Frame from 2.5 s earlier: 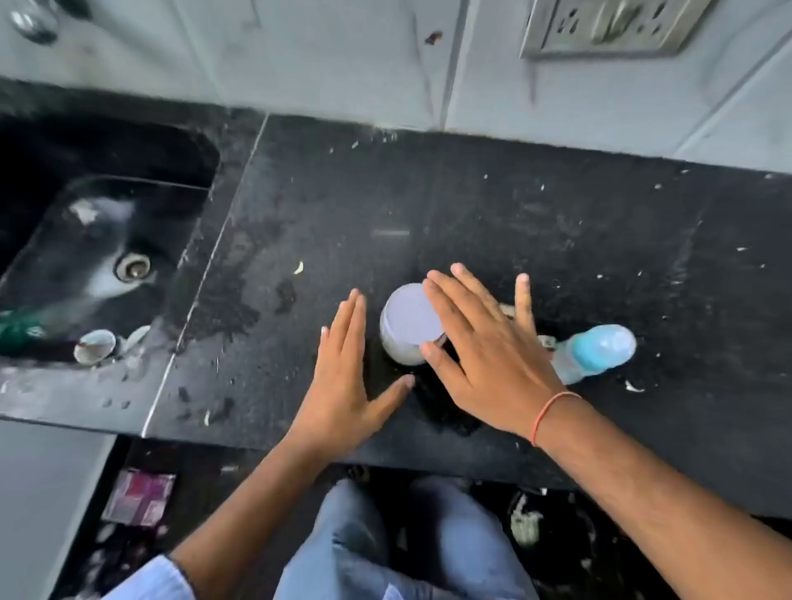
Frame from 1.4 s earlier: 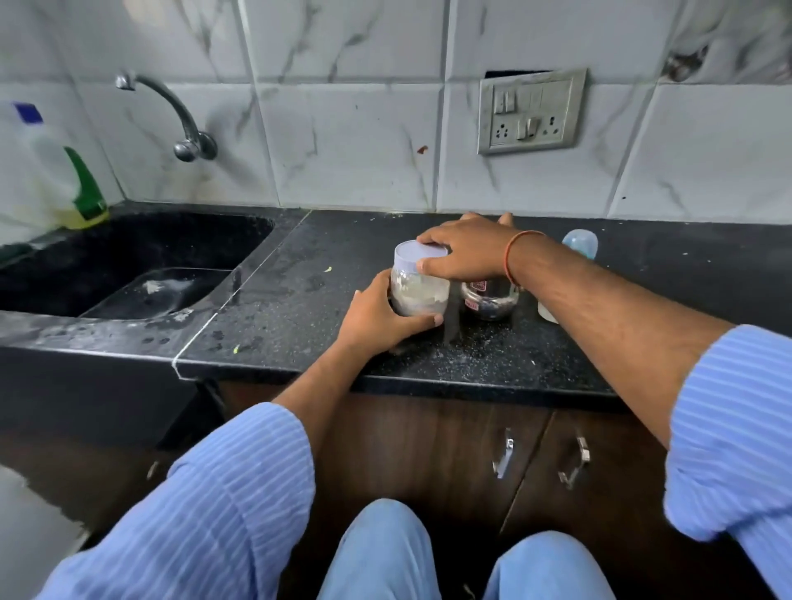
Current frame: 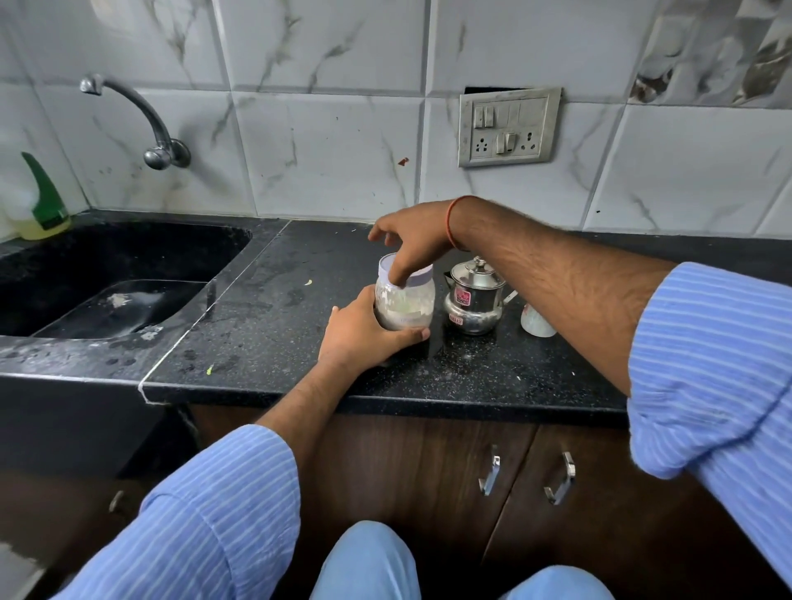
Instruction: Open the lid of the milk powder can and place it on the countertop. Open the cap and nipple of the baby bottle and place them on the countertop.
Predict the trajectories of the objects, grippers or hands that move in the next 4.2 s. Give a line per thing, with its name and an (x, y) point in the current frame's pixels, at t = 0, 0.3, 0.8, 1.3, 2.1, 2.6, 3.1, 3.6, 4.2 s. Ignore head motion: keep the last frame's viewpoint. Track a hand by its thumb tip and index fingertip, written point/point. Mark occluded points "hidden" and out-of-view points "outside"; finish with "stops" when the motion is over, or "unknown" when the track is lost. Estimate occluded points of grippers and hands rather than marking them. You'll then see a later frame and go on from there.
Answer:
lavender round jar lid: (401, 265) (401, 264) (401, 264) (401, 259) (533, 354) (613, 353) (612, 331) stops
clear baby bottle: (538, 320) (538, 320) (538, 320) (538, 320) (538, 320) (538, 320) (538, 320) (538, 320) (520, 336)
translucent bottle cap: (560, 261) (560, 261) (560, 261) (560, 261) (560, 261) (560, 261) (560, 261) (560, 261) (536, 283)
bottle nipple with turquoise ring: (554, 277) (554, 277) (554, 277) (554, 277) (554, 277) (554, 277) (554, 277) (554, 277) (532, 297)
left hand: (430, 328)/(392, 296) (431, 328)/(392, 294) (429, 327)/(390, 294) (428, 326)/(390, 292) (425, 327)/(388, 292) (429, 332)/(389, 294) (429, 333)/(387, 293) (411, 312)/(385, 273) (497, 366)/(481, 322)
right hand: (391, 282)/(378, 237) (389, 289)/(376, 239) (388, 287)/(373, 232) (390, 280)/(372, 240) (514, 373)/(546, 336) (592, 366)/(625, 343) (593, 341)/(627, 319) (571, 305)/(597, 279) (510, 301)/(538, 286)

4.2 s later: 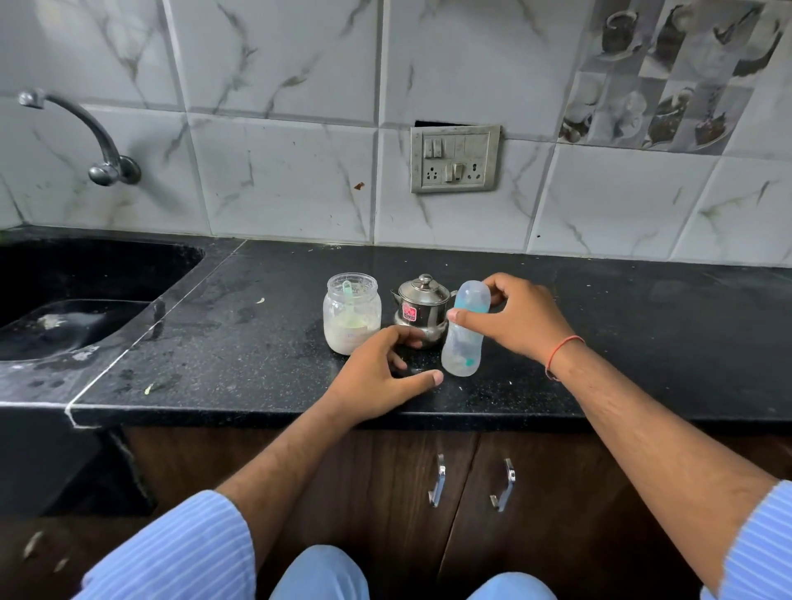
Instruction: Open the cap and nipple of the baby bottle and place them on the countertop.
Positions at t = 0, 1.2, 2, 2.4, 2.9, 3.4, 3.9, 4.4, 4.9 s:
clear baby bottle: (463, 349) (425, 355) stops
translucent bottle cap: (473, 298) (463, 278) (493, 320) (489, 322) stops
bottle nipple with turquoise ring: (470, 312) (430, 321) stops
left hand: (439, 377)/(425, 336) (440, 376)/(421, 347) (439, 375)/(410, 349) (440, 375)/(413, 347) (440, 375)/(412, 351) (445, 375)/(419, 341) (444, 373)/(420, 340) (448, 375)/(419, 344) (448, 374)/(418, 348)
right hand: (449, 315)/(475, 301) (456, 286)/(456, 264) (488, 328)/(481, 297) (481, 333)/(481, 303) (445, 302)/(451, 275) (405, 332)/(436, 312) (439, 345)/(407, 312) (424, 348)/(412, 307) (422, 337)/(421, 307)

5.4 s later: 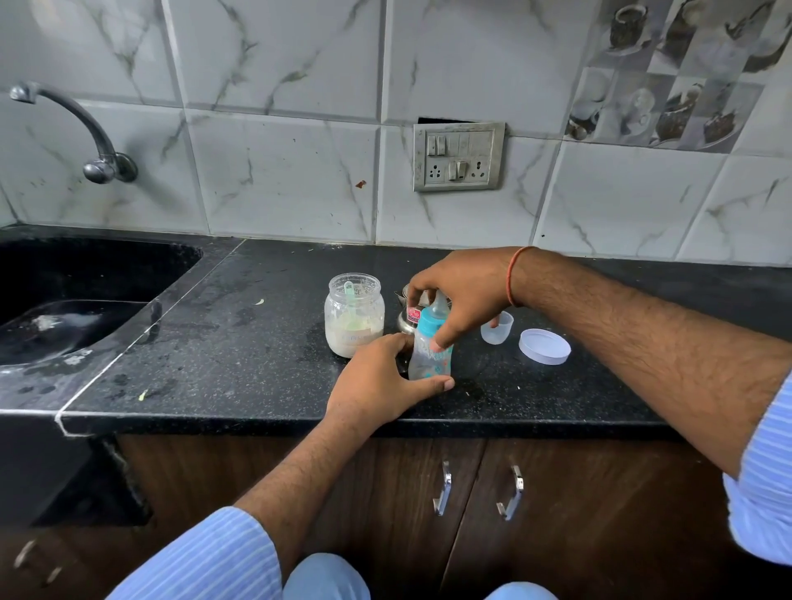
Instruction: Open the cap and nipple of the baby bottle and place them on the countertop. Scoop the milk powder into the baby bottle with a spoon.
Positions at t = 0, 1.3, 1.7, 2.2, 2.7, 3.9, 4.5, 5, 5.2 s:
bottle nipple with turquoise ring: (433, 320) (499, 281) (505, 290) (496, 311) (499, 315) hidden hidden hidden hidden
pale green measuring scoop: (349, 292) (349, 292) (349, 292) (349, 292) (349, 292) (349, 292) (357, 294) (364, 296) (366, 303)
left hand: (454, 380)/(422, 351) (455, 380)/(422, 351) (453, 379)/(422, 351) (452, 380)/(420, 354) (457, 380)/(418, 348) (377, 334)/(340, 302) (379, 346)/(336, 288) stops
right hand: (433, 342)/(420, 309) (486, 302)/(484, 269) (497, 301)/(500, 272) (490, 322)/(493, 294) (490, 328)/(496, 295) (368, 278)/(373, 286) (357, 294)/(366, 292) (366, 290)/(369, 288) (368, 297)/(368, 293)

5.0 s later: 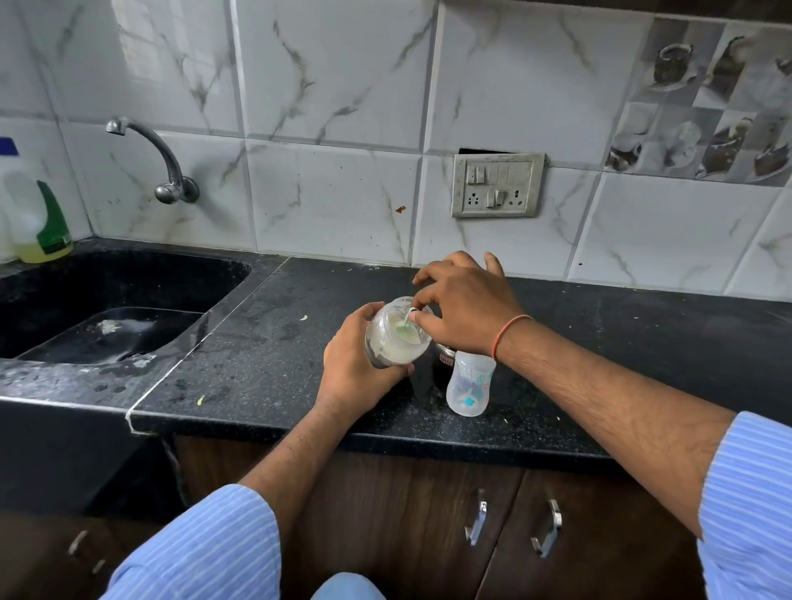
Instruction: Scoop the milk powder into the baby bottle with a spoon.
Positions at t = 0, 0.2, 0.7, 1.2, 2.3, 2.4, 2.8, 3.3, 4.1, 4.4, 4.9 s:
pale green measuring scoop: (407, 318) (408, 324) (409, 318) (414, 302) (495, 301) (498, 308) (493, 324) (486, 340) stops
left hand: (413, 368)/(380, 309) (414, 369)/(379, 308) (416, 367)/(379, 307) (419, 367)/(382, 311) (435, 365)/(409, 309) (463, 384)/(436, 323) (490, 395)/(453, 338) (484, 394)/(468, 361) stops
right hand: (411, 312)/(413, 311) (412, 319)/(411, 315) (412, 308)/(414, 314) (432, 283)/(434, 292) (521, 283)/(516, 284) (523, 289)/(518, 292) (512, 305)/(513, 317) (499, 333)/(503, 331) stops

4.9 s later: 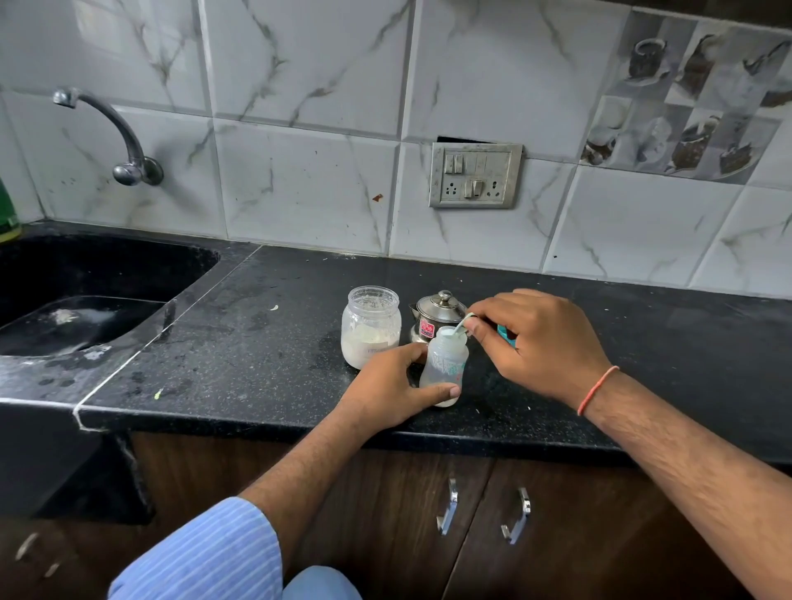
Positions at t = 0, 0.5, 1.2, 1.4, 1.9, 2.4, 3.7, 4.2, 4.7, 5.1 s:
pale green measuring scoop: (458, 328) (460, 327) (471, 290) (448, 270) (382, 306) (380, 312) (451, 287) (474, 316) (465, 327) (459, 330)
left hand: (454, 386)/(441, 350) (455, 388)/(439, 355) (394, 345)/(330, 291) (391, 346)/(334, 295) (395, 360)/(365, 300) (396, 355)/(359, 294) (396, 349)/(351, 302) (442, 365)/(400, 299) (457, 385)/(437, 356) (459, 387)/(439, 361)
right hand: (472, 320)/(470, 321) (474, 318)/(473, 320) (505, 280)/(495, 292) (476, 253)/(470, 263) (384, 297)/(387, 300) (381, 308)/(386, 313) (479, 272)/(473, 277) (501, 302)/(497, 302) (482, 314)/(480, 323) (474, 325)/(476, 323)

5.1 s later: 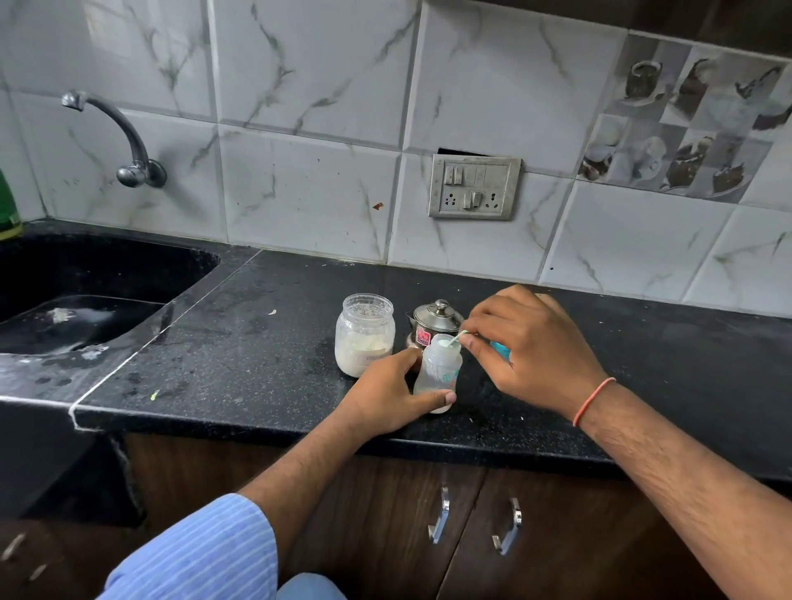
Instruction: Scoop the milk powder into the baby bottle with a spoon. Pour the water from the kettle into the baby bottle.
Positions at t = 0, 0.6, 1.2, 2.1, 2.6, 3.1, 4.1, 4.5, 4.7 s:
clear milk powder jar: (365, 335) (365, 335) (365, 335) (365, 335) (365, 331) (355, 327) stops
pale green measuring scoop: (454, 339) (454, 335) (453, 338) (457, 298) (375, 299) (354, 309) stops
small steel kettle: (434, 330) (434, 330) (434, 330) (434, 330) (434, 330) (434, 330) (438, 330) (443, 332) (460, 335)
left hand: (452, 395)/(434, 369) (448, 395)/(431, 366) (449, 399)/(432, 368) (385, 349)/(336, 296) (386, 354)/(348, 314) (379, 349)/(328, 306) (445, 397)/(426, 363) stops
right hand: (469, 335)/(470, 332) (472, 333)/(470, 329) (473, 333)/(466, 331) (490, 292)/(480, 305) (394, 281)/(395, 294) (392, 290)/(391, 295) (466, 315)/(466, 339) (473, 315)/(469, 341) (493, 311)/(487, 332)

